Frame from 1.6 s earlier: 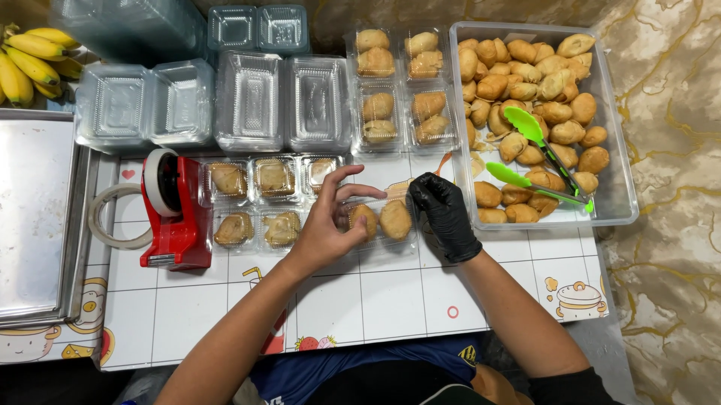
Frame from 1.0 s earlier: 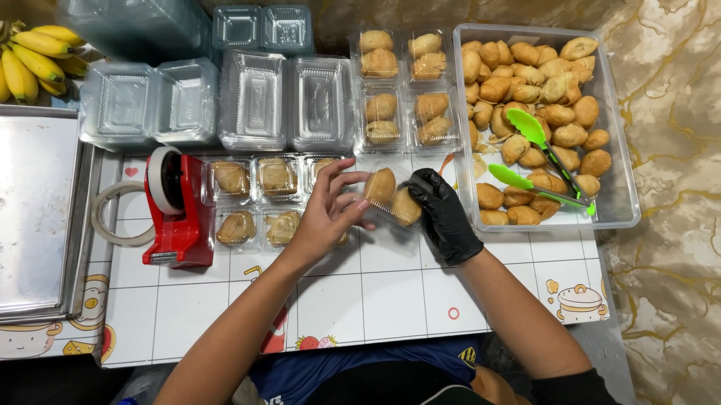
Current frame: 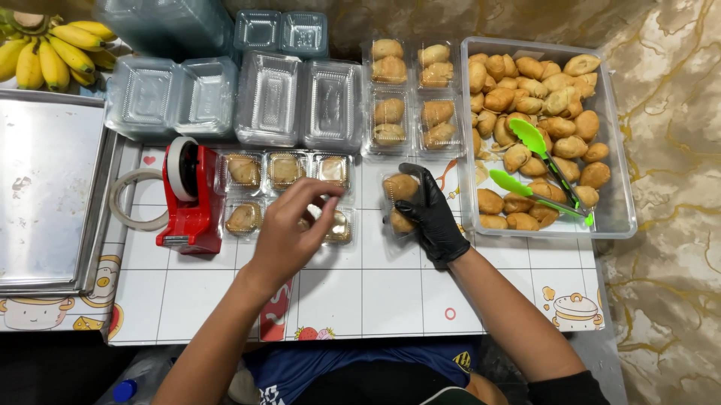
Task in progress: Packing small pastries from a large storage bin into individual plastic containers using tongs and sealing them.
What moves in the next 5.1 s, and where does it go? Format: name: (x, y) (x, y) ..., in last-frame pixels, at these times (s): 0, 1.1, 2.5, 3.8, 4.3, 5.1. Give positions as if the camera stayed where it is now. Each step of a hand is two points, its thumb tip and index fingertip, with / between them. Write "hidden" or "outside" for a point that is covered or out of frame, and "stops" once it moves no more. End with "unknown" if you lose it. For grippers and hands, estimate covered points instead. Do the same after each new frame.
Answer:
left hand: (336, 203)/(343, 194) (171, 235)/(179, 231) (169, 283)/(172, 292) (178, 266)/(174, 270) (190, 285)/(194, 288) (365, 203)/(360, 209)

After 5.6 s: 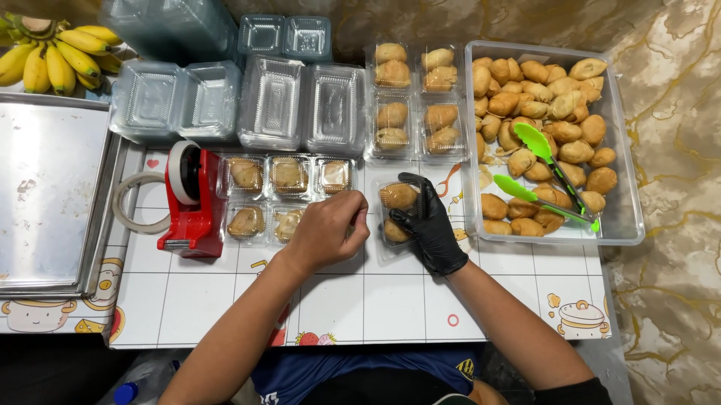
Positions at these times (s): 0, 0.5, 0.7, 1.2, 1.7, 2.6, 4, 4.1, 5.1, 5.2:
left hand: (364, 215)/(360, 219) (371, 216)/(359, 220) (376, 219)/(358, 221) (382, 226)/(367, 215) (387, 226)/(379, 227) (378, 218)/(376, 211) (377, 215)/(375, 201) (377, 219)/(373, 206) (375, 212)/(377, 209) (376, 210)/(378, 209)
right hand: (382, 214)/(400, 175) (385, 215)/(404, 174) (386, 215)/(405, 174) (389, 215)/(412, 176) (387, 216)/(411, 177) (379, 225)/(418, 163) (376, 229)/(406, 173) (377, 228)/(407, 171) (376, 225)/(408, 167) (385, 216)/(411, 164)

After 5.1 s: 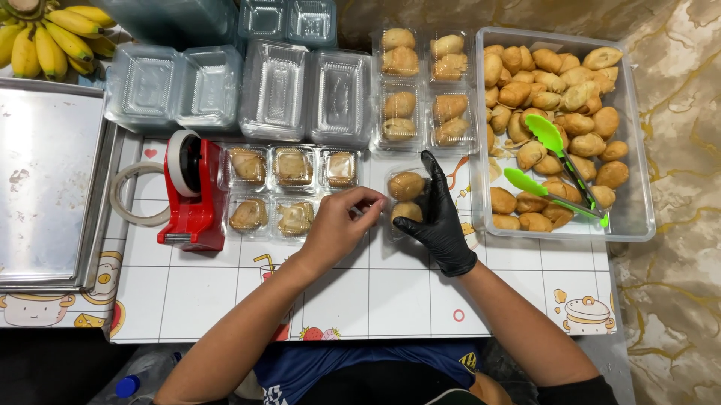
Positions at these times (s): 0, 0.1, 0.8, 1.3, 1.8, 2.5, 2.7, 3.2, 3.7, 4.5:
clear clamshell container with two pastries: (407, 200) (406, 200) (392, 175) (427, 107) (405, 44) stops
left hand: (383, 205)/(385, 202) (383, 203)/(385, 202) (364, 184)/(379, 197) (398, 216)/(396, 215) (396, 224)/(399, 206) (395, 223)/(398, 205) (396, 222)/(398, 205) (393, 217)/(388, 217) (387, 210)/(376, 221) (336, 164)/(327, 179)
right hand: (384, 219)/(417, 159) (393, 209)/(420, 156) (404, 201)/(405, 170) (434, 118)/(447, 97) (409, 29)/(432, 7) (387, 75)/(411, 21) (395, 75)/(405, 34) (413, 117)/(419, 90) (420, 182)/(412, 191) (413, 195)/(424, 214)

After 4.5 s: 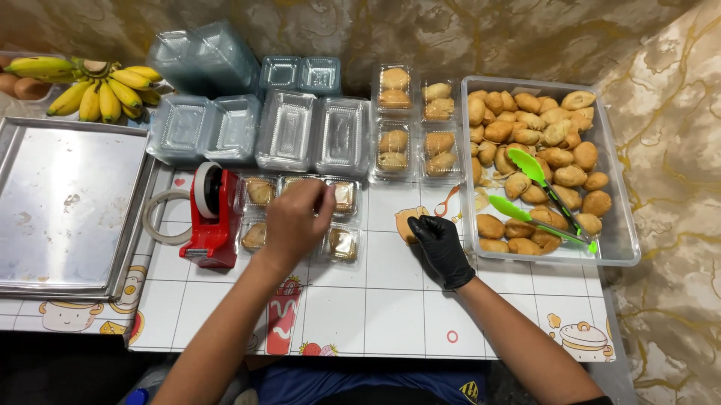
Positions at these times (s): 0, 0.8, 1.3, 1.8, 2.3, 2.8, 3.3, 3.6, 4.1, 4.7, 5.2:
empty clear clamshell container: (205, 128) (206, 124) (198, 111) (261, 93) (409, 204) (421, 215) (427, 218) (415, 216) (400, 216) (403, 219) (403, 224)
left hand: (334, 191)/(327, 204) (234, 149)/(228, 149) (196, 123)/(196, 113) (211, 128)/(215, 119) (386, 214)/(396, 207) (406, 232)/(419, 231) (399, 231)/(393, 198) (387, 222)/(377, 190) (387, 219)/(393, 207) (394, 224)/(415, 213) (389, 227)/(409, 219)
right hand: (409, 222)/(419, 239) (408, 221)/(419, 239) (408, 222)/(418, 239) (414, 219)/(418, 234) (428, 219)/(422, 220) (430, 223)/(428, 213) (422, 229)/(424, 206) (412, 230)/(414, 209) (430, 216)/(419, 210) (411, 222)/(409, 220) (419, 219)/(436, 205)

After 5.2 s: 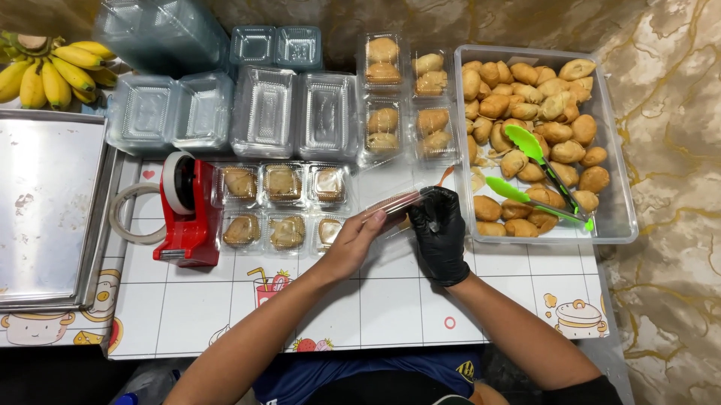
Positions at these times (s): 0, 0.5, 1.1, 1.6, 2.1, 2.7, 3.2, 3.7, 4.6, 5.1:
empty clear clamshell container: (397, 209) (405, 220) (388, 209) (384, 204) (382, 206) (372, 206) (367, 205) (350, 188) (377, 197) (373, 200)
left hand: (382, 213)/(402, 204) (377, 222)/(407, 199) (361, 204)/(384, 175) (357, 199)/(382, 180) (357, 198)/(381, 177) (351, 210)/(364, 178) (347, 210)/(362, 179) (339, 199)/(358, 168) (366, 210)/(379, 181) (356, 193)/(372, 182)
right hand: (413, 203)/(430, 187) (371, 239)/(414, 183) (370, 248)/(370, 212) (362, 257)/(362, 229) (374, 244)/(384, 238) (395, 226)/(381, 217) (405, 222)/(392, 217) (403, 216)/(389, 208) (383, 230)/(382, 231) (416, 209)/(414, 218)

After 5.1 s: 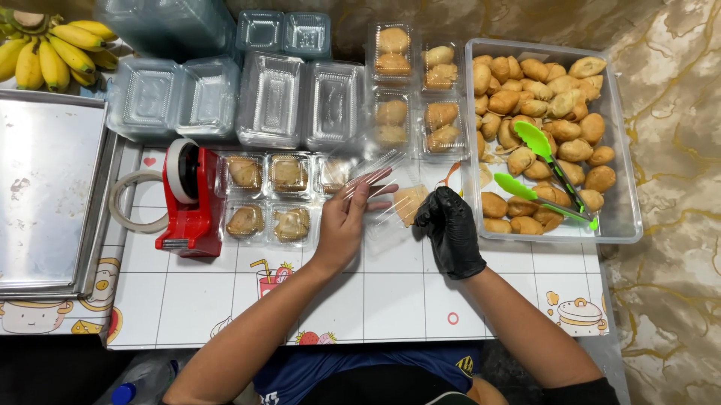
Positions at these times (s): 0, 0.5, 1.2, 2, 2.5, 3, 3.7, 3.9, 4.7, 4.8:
empty clear clamshell container: (381, 194) (394, 194) (398, 216) stops
green tongs: (548, 182) (548, 182) (545, 172) (571, 154) (545, 155) (548, 157) (543, 165) (547, 166) (550, 169) (554, 168)
golden oval pastry: (479, 144) (479, 144) (479, 144) (479, 144) (479, 144) (483, 151) (484, 147) (488, 148) (505, 146) (508, 144)
left hand: (364, 187)/(380, 175) (372, 191)/(390, 189) (383, 203)/(401, 205) (382, 200)/(400, 202) (379, 197)/(397, 201) (379, 198)/(397, 200) (374, 194)/(397, 188) (375, 194)/(396, 185) (381, 195)/(386, 172) (380, 192)/(383, 170)
right hand: (423, 204)/(421, 213) (464, 227)/(456, 235) (532, 203)/(563, 151) (554, 176)/(575, 136) (523, 180)/(536, 136) (527, 174)/(541, 137) (525, 179)/(541, 146) (530, 183)/(548, 145) (531, 181)/(552, 150) (535, 181)/(555, 148)

